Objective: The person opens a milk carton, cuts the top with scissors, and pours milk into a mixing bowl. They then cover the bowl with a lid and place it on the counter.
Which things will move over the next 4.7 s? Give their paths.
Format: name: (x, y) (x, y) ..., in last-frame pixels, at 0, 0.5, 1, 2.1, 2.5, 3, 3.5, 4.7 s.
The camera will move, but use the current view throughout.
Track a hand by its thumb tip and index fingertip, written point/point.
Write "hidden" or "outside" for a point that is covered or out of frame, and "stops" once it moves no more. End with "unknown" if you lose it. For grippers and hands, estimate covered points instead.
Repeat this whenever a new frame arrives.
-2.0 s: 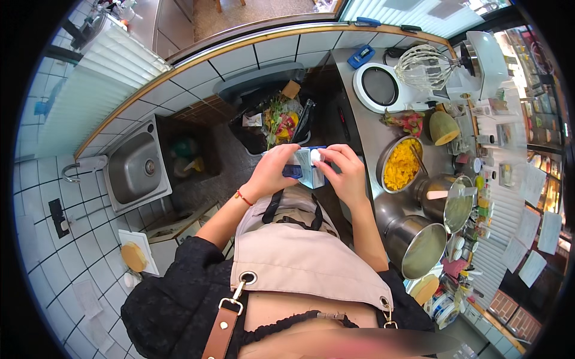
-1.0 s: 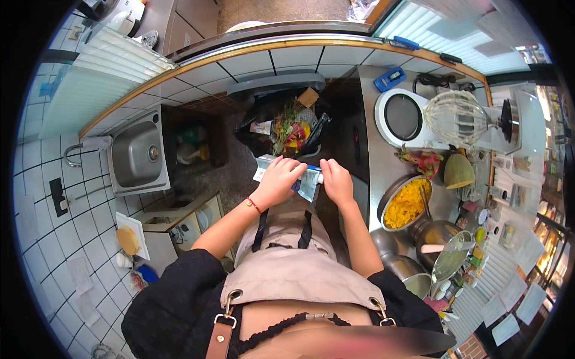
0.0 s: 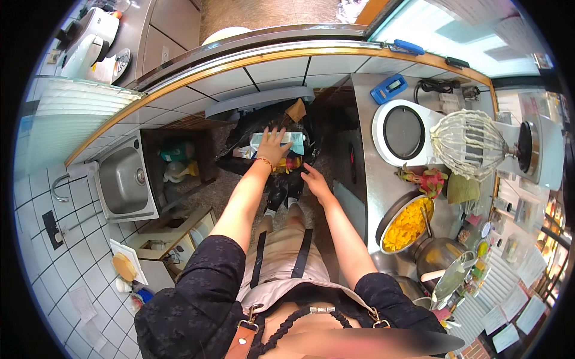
light blue carton with white cap: (279, 143) (277, 128) stops
stainless steel fridge door: (350, 206) (350, 206) (350, 206) (318, 223) (303, 214) (303, 216) (298, 217) (295, 215)
blue and white whipping cream carton: hidden hidden hidden hidden (360, 206) (365, 199) (296, 256) (228, 227)
blue and white whipping cream carton: hidden hidden hidden hidden (364, 206) (364, 206) (364, 206) (329, 239)
left hand: (285, 151)/(290, 142) (272, 163)/(279, 150) (276, 237)/(277, 233) (284, 279)/(280, 277) (244, 246)/(245, 244) (241, 247)/(241, 243) (296, 266)/(294, 253) (229, 236)/(215, 227)
right hand: (301, 173)/(302, 166) (297, 227)/(297, 220) (330, 280)/(338, 277) (302, 303)/(303, 302) (352, 213)/(368, 211) (355, 200)/(373, 202) (291, 269)/(299, 255) (324, 243)/(335, 240)

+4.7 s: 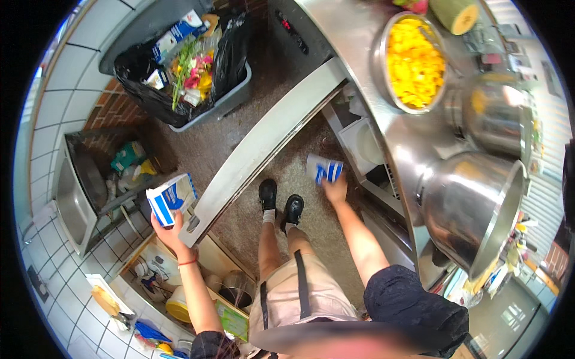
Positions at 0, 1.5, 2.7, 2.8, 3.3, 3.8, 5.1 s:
stainless steel fridge door: (257, 148) (450, 335) hidden hidden hidden hidden hidden
blue and white whipping cream carton: (172, 198) (439, 350) (454, 310) (447, 305) (445, 294) (441, 278) (441, 299)
blue and white whipping cream carton: (324, 170) (460, 306) (454, 299) stops
red-handled scissors: hidden hidden (459, 278) (459, 278) hidden hidden (451, 323)
left hand: (176, 210)/(159, 206) outside/(457, 340) (443, 319)/(465, 300) (436, 312)/(457, 298) (436, 296)/(458, 285) (431, 280)/(455, 271) (435, 303)/(443, 299)
right hand: (322, 179)/(335, 171) (467, 304)/(471, 305) (440, 296)/(442, 292) (438, 288)/(441, 286) (446, 260)/(445, 259) (446, 259)/(446, 259) (425, 321)/(441, 310)

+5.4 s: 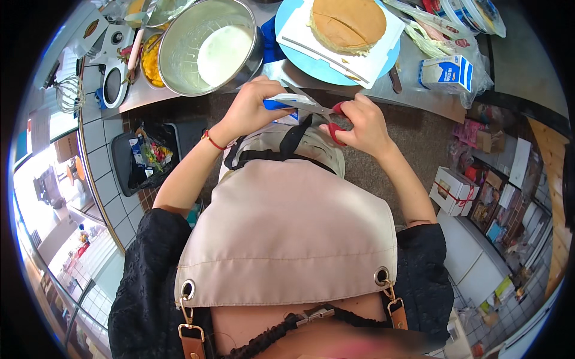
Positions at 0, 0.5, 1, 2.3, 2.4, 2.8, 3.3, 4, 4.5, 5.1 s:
blue and white whipping cream carton: (281, 108) (280, 103) (276, 96) (182, 136) (177, 135) (161, 133) (168, 122) (189, 95) (219, 51) (257, 24)
red-handled scissors: (324, 112) (317, 105) (314, 98) (308, 90) (311, 81) (304, 79) stops
left hand: (286, 112)/(287, 101) (285, 105)/(288, 93) (278, 101)/(275, 93) (187, 137)/(176, 127) (182, 136)/(169, 124) (166, 130)/(154, 108) (168, 73)/(159, 50) (158, 69)/(208, 63) (188, 43)/(228, 38) (233, 28)/(252, 17)
right hand: (327, 129)/(342, 113) (315, 118)/(330, 110) (313, 107)/(329, 106) (305, 92)/(320, 81) (308, 83)/(321, 71) (209, 157)/(188, 113) (173, 153)/(169, 136) (193, 94)/(178, 123) (226, 93)/(265, 25) (270, 20)/outside

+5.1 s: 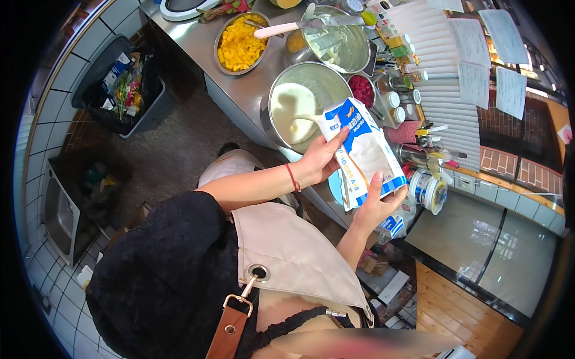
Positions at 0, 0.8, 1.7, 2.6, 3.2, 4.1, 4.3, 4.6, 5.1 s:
blue and white whipping cream carton: (361, 153) (364, 144) (363, 144) (353, 129) (336, 116) (328, 110) (324, 126) (336, 126) (333, 129)
left hand: (345, 131)/(352, 132) (352, 148)/(357, 136) (342, 137)/(352, 136) (346, 149)/(351, 143) (230, 173)/(219, 176) (282, 140)/(276, 145) (284, 140)/(278, 151) (317, 113)/(326, 139) (342, 138)/(347, 142)
right hand: (380, 174)/(396, 172) (378, 165)/(400, 161) (374, 165)/(399, 159) (362, 146)/(388, 136) (341, 124)/(359, 120) (337, 122)/(353, 121) (337, 126)/(352, 123) (344, 151)/(367, 140) (336, 161)/(359, 141)

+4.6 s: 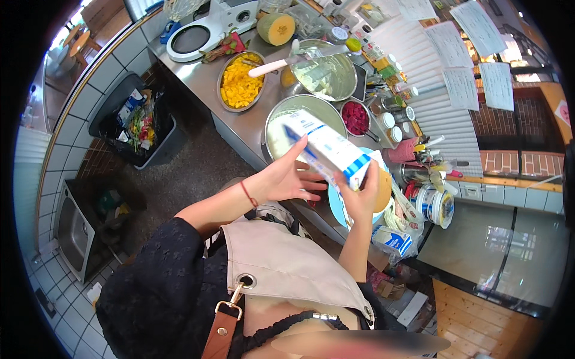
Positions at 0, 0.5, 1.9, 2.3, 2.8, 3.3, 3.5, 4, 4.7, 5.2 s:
blue and white whipping cream carton: (325, 150) (323, 153) (324, 158) (326, 158) (329, 160) (332, 160) (327, 156) (318, 151) (325, 165) (327, 169)
left hand: (306, 140)/(320, 163) (332, 160)/(338, 163) (330, 159)/(335, 164) (333, 160)/(336, 163) (324, 149)/(332, 156) (331, 153)/(335, 158) (323, 150)/(331, 157) (278, 209)/(274, 205) (280, 160)/(286, 177) (281, 163)/(288, 178)
right hand: (334, 171)/(355, 159) (329, 182)/(348, 161) (336, 184)/(346, 173) (338, 184)/(349, 173) (340, 184)/(353, 174) (343, 184)/(354, 174) (340, 177)/(350, 168) (328, 155)/(339, 149) (336, 178)/(349, 171) (336, 188)/(351, 177)

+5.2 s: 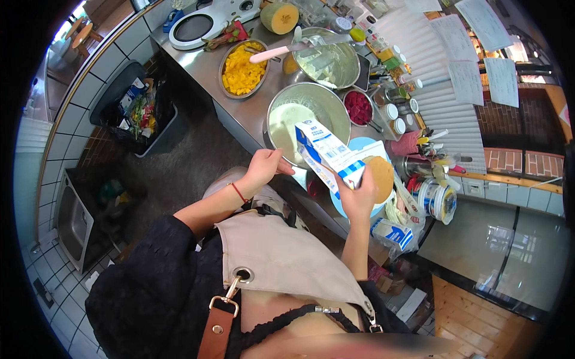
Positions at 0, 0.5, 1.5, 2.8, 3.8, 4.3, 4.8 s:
blue and white whipping cream carton: (329, 155) (337, 138) (324, 143) (330, 135) (331, 159) (340, 155) (352, 150)
right hand: (337, 175)/(354, 164) (341, 152)/(355, 150) (338, 146)/(348, 140) (335, 143)/(346, 139) (340, 181)/(355, 173) (348, 180)/(365, 173) (353, 182)/(375, 173)

